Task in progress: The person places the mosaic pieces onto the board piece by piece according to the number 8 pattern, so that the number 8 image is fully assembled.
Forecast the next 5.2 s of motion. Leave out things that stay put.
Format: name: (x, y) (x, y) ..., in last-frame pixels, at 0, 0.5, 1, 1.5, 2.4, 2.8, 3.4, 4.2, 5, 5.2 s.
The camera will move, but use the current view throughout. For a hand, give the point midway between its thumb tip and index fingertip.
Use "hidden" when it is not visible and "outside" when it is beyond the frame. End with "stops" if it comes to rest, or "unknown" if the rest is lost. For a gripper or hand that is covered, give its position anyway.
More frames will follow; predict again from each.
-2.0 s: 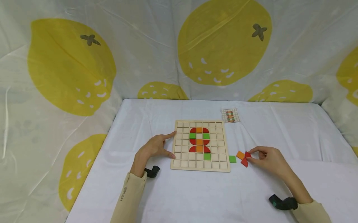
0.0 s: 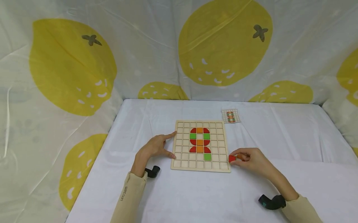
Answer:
red quarter-circle mosaic piece: (232, 159) (212, 164) (210, 165) stops
orange square mosaic piece: (241, 155) (241, 155) (241, 155) (241, 155) (240, 155) (239, 155) (240, 153) (225, 153) (202, 164) (202, 164)
right hand: (228, 162) (207, 167) (206, 166) (205, 166) (237, 157) (238, 156) (240, 155) (224, 156) (200, 166) (199, 166)

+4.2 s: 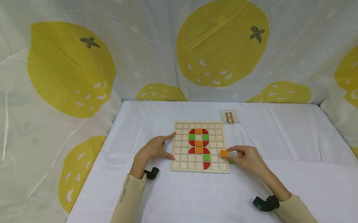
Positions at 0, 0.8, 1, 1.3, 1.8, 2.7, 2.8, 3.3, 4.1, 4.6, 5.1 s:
orange square mosaic piece: (224, 154) (201, 165) stops
green square mosaic piece: (232, 162) (232, 162) (232, 162) (232, 162) (232, 161) (231, 160) (231, 160) (232, 159) (207, 157) (195, 158) (194, 159)
right hand: (223, 157) (199, 167) (198, 167) (197, 167) (201, 165) (230, 162) (230, 162) (231, 161) (205, 159) (193, 160) (192, 160)

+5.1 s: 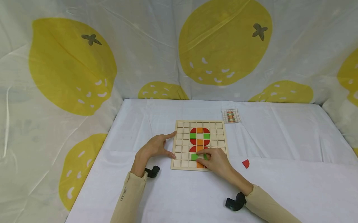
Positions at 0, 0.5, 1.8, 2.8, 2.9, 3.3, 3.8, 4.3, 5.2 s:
red quarter-circle mosaic piece: (246, 164) (246, 164) (246, 164) (241, 161) (241, 160) (239, 159) (214, 161) (195, 165) (192, 163)
right hand: (193, 159) (190, 158) (244, 165) (240, 163) (240, 163) (237, 162) (212, 164) (194, 167) (190, 165)

